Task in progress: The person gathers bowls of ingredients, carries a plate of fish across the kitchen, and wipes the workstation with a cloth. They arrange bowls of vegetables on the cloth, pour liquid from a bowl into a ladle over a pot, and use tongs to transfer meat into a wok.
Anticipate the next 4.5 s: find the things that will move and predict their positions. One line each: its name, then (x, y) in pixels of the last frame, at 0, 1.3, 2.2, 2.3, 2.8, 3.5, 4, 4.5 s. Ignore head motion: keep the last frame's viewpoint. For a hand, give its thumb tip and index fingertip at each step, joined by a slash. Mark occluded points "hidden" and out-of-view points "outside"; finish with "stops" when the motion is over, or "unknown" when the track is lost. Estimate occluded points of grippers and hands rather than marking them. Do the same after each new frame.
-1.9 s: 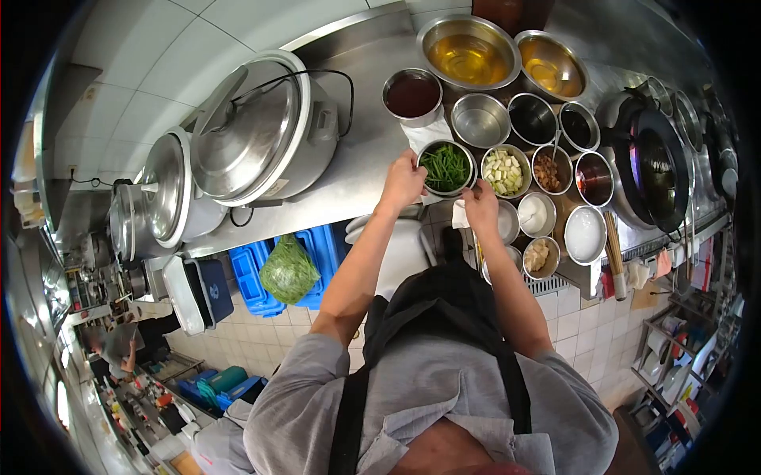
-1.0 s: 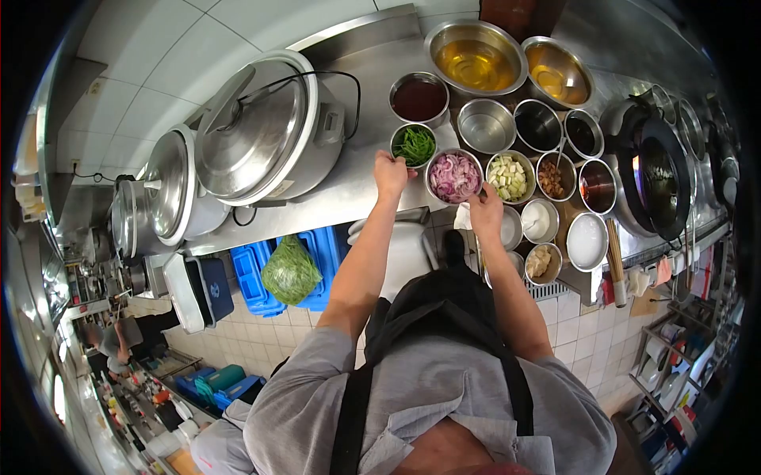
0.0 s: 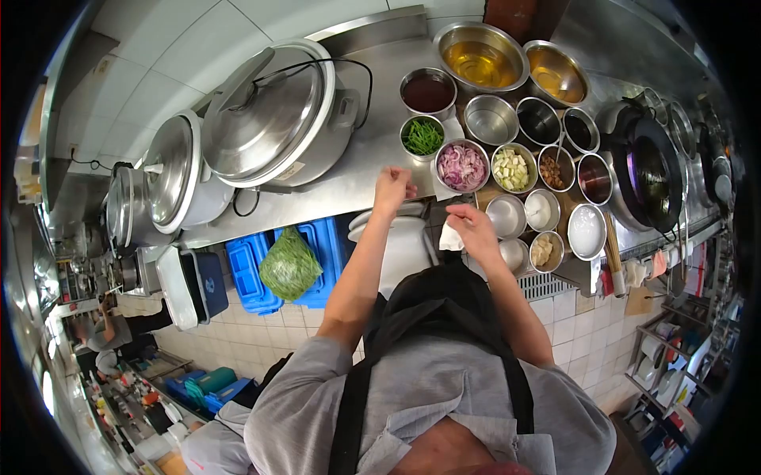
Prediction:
small steel bowl of green vegetables: (422, 135) (422, 135) (422, 135) (422, 135) (422, 135) (396, 130) (387, 123) (387, 123)
steel bowl of sliced red onion: (461, 166) (461, 166) (460, 167) (462, 164) (461, 169) (457, 166) (469, 190) (468, 208)
white cloth: (452, 235) (437, 220) (389, 201) (390, 198) (380, 176) (368, 180) (371, 173) (416, 163)
left hand: (410, 170)/(406, 172) (416, 223)/(418, 206) (379, 200)/(376, 196) (381, 196)/(378, 192) (370, 179)/(361, 174) (384, 142)/(382, 144) (392, 194)/(387, 188) (416, 169)/(410, 169)
right hand: (451, 219)/(450, 209) (461, 199)/(460, 194) (446, 153)/(438, 149) (449, 150)/(441, 147) (450, 154)/(439, 149) (477, 173)/(484, 169) (492, 200)/(498, 195) (492, 216)/(497, 212)

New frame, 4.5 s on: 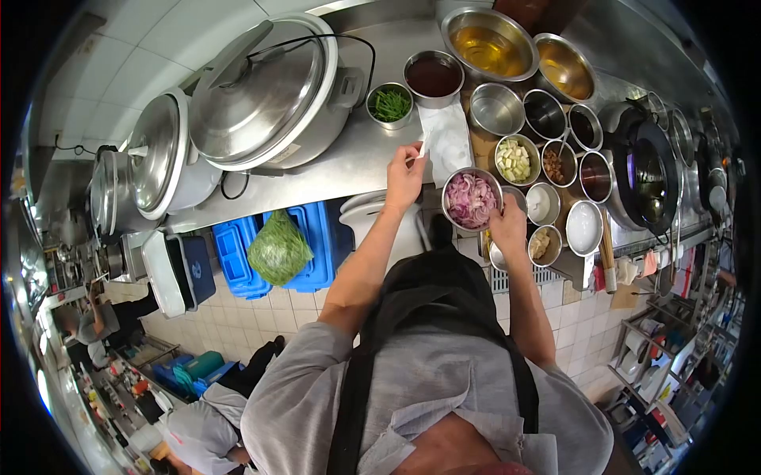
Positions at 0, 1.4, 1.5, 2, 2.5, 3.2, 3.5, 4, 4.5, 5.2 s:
steel bowl of sliced red onion: (471, 198) (355, 161) (355, 161) (355, 161) (355, 161) (355, 161) (355, 161) (355, 161) (355, 161) (467, 151)
white cloth: (421, 150) (423, 209) (424, 201) (434, 164) (426, 175) (437, 164) (444, 161) (442, 159) (437, 160) (434, 172)
left hand: (420, 156)/(413, 155) (410, 202)/(412, 198) (405, 193)/(406, 193) (398, 171)/(401, 172) (413, 168)/(419, 173) (398, 176)/(394, 177) (403, 167)/(398, 166) (425, 179)/(419, 155) (436, 177)/(423, 155) (435, 182)/(420, 161)
right hand: (496, 209)/(501, 205) (428, 203)/(430, 205) (440, 194)/(441, 196) (465, 157)/(464, 161) (437, 195)/(440, 192) (483, 152)/(488, 152) (462, 165)/(475, 145) (461, 172)/(472, 148) (386, 164)/(397, 157) (481, 163)/(482, 173)

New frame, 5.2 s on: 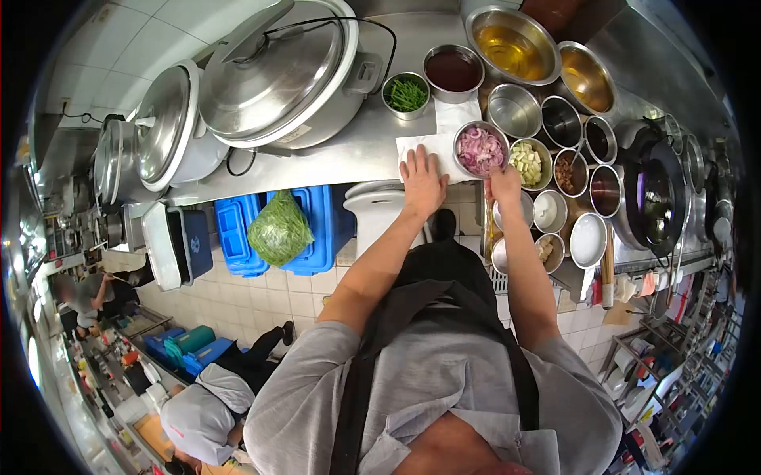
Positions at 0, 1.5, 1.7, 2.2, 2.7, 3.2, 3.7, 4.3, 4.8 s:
small steel bowl of green vegetables: (405, 94) (424, 135) stops
steel pot of dark red sauce: (453, 70) (453, 70) (453, 70) (454, 71) (446, 73) (462, 91) stops
left hand: (445, 177)/(431, 154) (410, 142)/(405, 152) (406, 138)/(397, 140) (432, 70)/(427, 70) (421, 73)/(417, 74) (437, 91)/(430, 90) (453, 194)/(453, 190) (449, 240)/(453, 225) (532, 394)/(536, 382)
right hand: (493, 163)/(493, 173) (486, 178)/(484, 181) (493, 166)/(491, 170) (493, 167)/(493, 167) (491, 166)/(492, 168) (491, 166)/(492, 166) (500, 218)/(500, 208) (514, 337)/(515, 326) (525, 416)/(527, 410)

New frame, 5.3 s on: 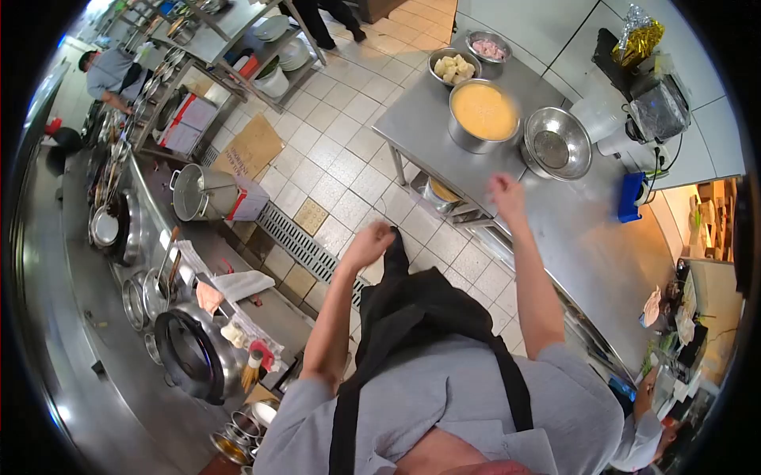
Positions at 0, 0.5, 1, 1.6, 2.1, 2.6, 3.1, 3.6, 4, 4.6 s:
steel pot of orange liquid: (483, 114) (484, 112) (446, 139) (270, 426) outside outside outside stops
left hand: (392, 237)/(388, 227) (462, 120)/(456, 121) (420, 163)/(412, 165) (287, 455)/(287, 457) outside outside outside outside (276, 457)/(263, 448) (215, 329)/(219, 309)
right hand: (492, 180)/(491, 176) (513, 92)/(516, 100) (470, 103)/(476, 113) (241, 403)/(247, 402) outside outside outside outside (261, 439)/(266, 443) (223, 321)/(218, 318)

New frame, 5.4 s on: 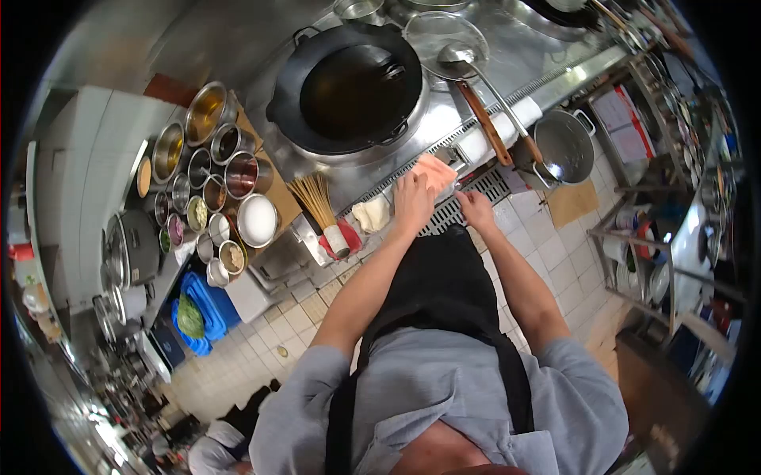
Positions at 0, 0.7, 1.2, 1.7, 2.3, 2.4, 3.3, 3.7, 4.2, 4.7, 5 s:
left hand: (426, 192)/(425, 182) (440, 183)/(427, 162) (454, 256)/(443, 248) (449, 347)/(448, 348) (455, 346)/(456, 346) (454, 347)/(455, 346) (453, 344)/(453, 344) (452, 343)/(452, 343) (409, 270)/(404, 266) (421, 149)/(410, 131) (418, 155)/(407, 140)
right hand: (461, 196)/(464, 203) (471, 194)/(467, 185) (473, 187)/(470, 182) (466, 169)/(463, 163) (475, 162)/(476, 163) (476, 162)/(476, 164) (474, 163)/(474, 166) (475, 163)/(475, 165) (517, 210)/(519, 213) (551, 182)/(557, 180) (557, 181)/(560, 180)

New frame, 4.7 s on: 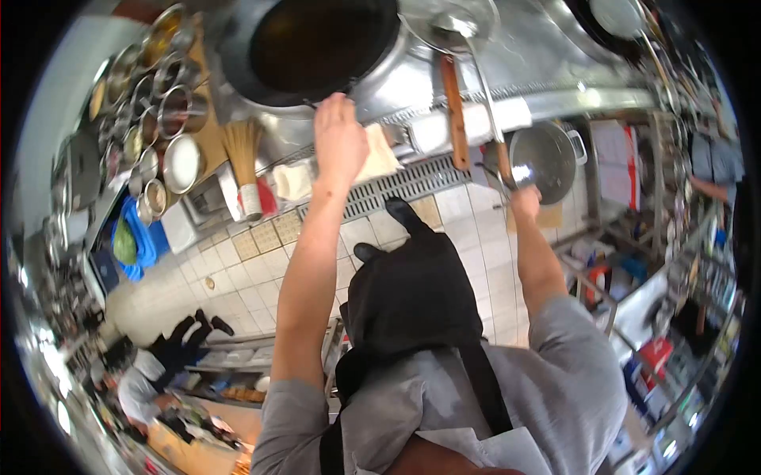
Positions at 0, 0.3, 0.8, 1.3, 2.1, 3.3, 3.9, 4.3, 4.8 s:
steel bowl of pale yellow chunks: (400, 444) (400, 444) (400, 444) (400, 444) (386, 444) (376, 451) (376, 451) (376, 451) hidden
glass bowl of raw meat: hidden hidden (407, 454) (407, 454) (407, 454) (241, 332) (225, 132) (215, 109) (228, 100)
metal tongs: hidden hidden hidden (244, 422) (326, 399) (245, 341) (291, 9) outside (269, 16)
piece of meat: hidden hidden hidden hidden hidden hidden (240, 54) (266, 38) (266, 38)
left hand: (356, 125)/(349, 101) (349, 133)/(341, 111) (338, 300)/(330, 292) (391, 422)/(389, 419) (400, 443)/(402, 440) (262, 351)/(264, 347) (225, 155)/(227, 161) (215, 128)/(217, 134) (228, 115)/(227, 124)
right hand: (515, 195)/(522, 194) (521, 198)/(525, 197) (422, 240)/(429, 230) (240, 435)/(237, 412) (332, 402)/(333, 392) (276, 337)/(238, 326) outside outside outside

